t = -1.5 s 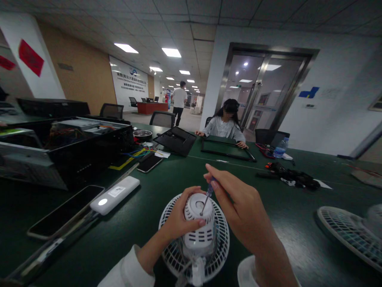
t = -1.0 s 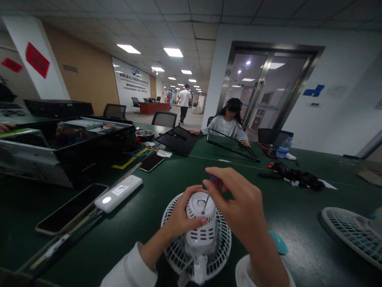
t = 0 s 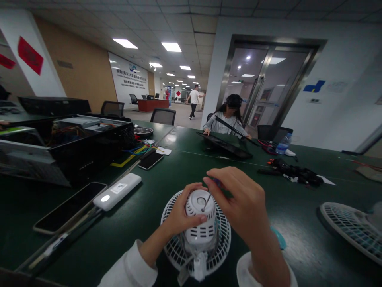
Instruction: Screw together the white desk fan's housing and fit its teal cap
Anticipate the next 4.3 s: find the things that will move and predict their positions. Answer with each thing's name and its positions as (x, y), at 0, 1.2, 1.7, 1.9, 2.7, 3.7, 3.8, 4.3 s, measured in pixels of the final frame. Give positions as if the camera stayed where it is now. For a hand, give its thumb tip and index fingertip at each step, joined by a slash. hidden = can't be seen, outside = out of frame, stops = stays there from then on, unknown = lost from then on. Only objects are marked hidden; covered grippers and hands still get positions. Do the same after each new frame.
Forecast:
right hand: (210, 178)/(205, 176) (208, 177)/(204, 164) (213, 176)/(203, 158) (206, 178)/(203, 170) (207, 176)/(205, 162) (207, 178)/(201, 167) (206, 177)/(202, 165) (212, 179)/(202, 159)

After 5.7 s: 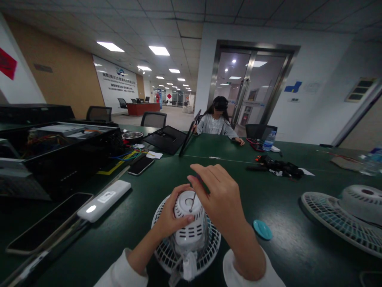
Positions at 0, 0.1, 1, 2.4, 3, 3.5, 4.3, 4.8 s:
right hand: (192, 177)/(190, 167) (191, 179)/(187, 164) (195, 185)/(185, 162) (190, 180)/(188, 167) (195, 179)/(191, 171) (192, 180)/(188, 169) (192, 178)/(188, 170) (194, 182)/(184, 164)

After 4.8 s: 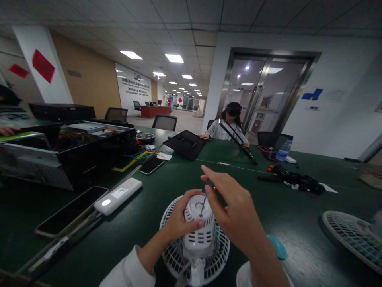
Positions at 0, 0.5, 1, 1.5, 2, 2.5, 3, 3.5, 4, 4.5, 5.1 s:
small screwdriver with purple handle: (207, 192) (207, 192) (208, 193) (204, 191) (197, 191) (199, 188) (196, 190) (198, 190) (200, 193) (199, 190) (202, 192)
left hand: (205, 223)/(201, 193) (205, 223)/(200, 191) (205, 227)/(200, 191) (201, 236)/(198, 184) (201, 226)/(200, 194) (200, 221)/(198, 193) stops
right hand: (208, 186)/(199, 167) (210, 187)/(199, 170) (212, 185)/(202, 170) (212, 185)/(200, 170) (199, 183)/(193, 171) (203, 182)/(197, 169) (200, 186)/(191, 176) (201, 184)/(194, 175) (198, 184)/(195, 179) (202, 183)/(194, 174) (201, 182)/(198, 174)

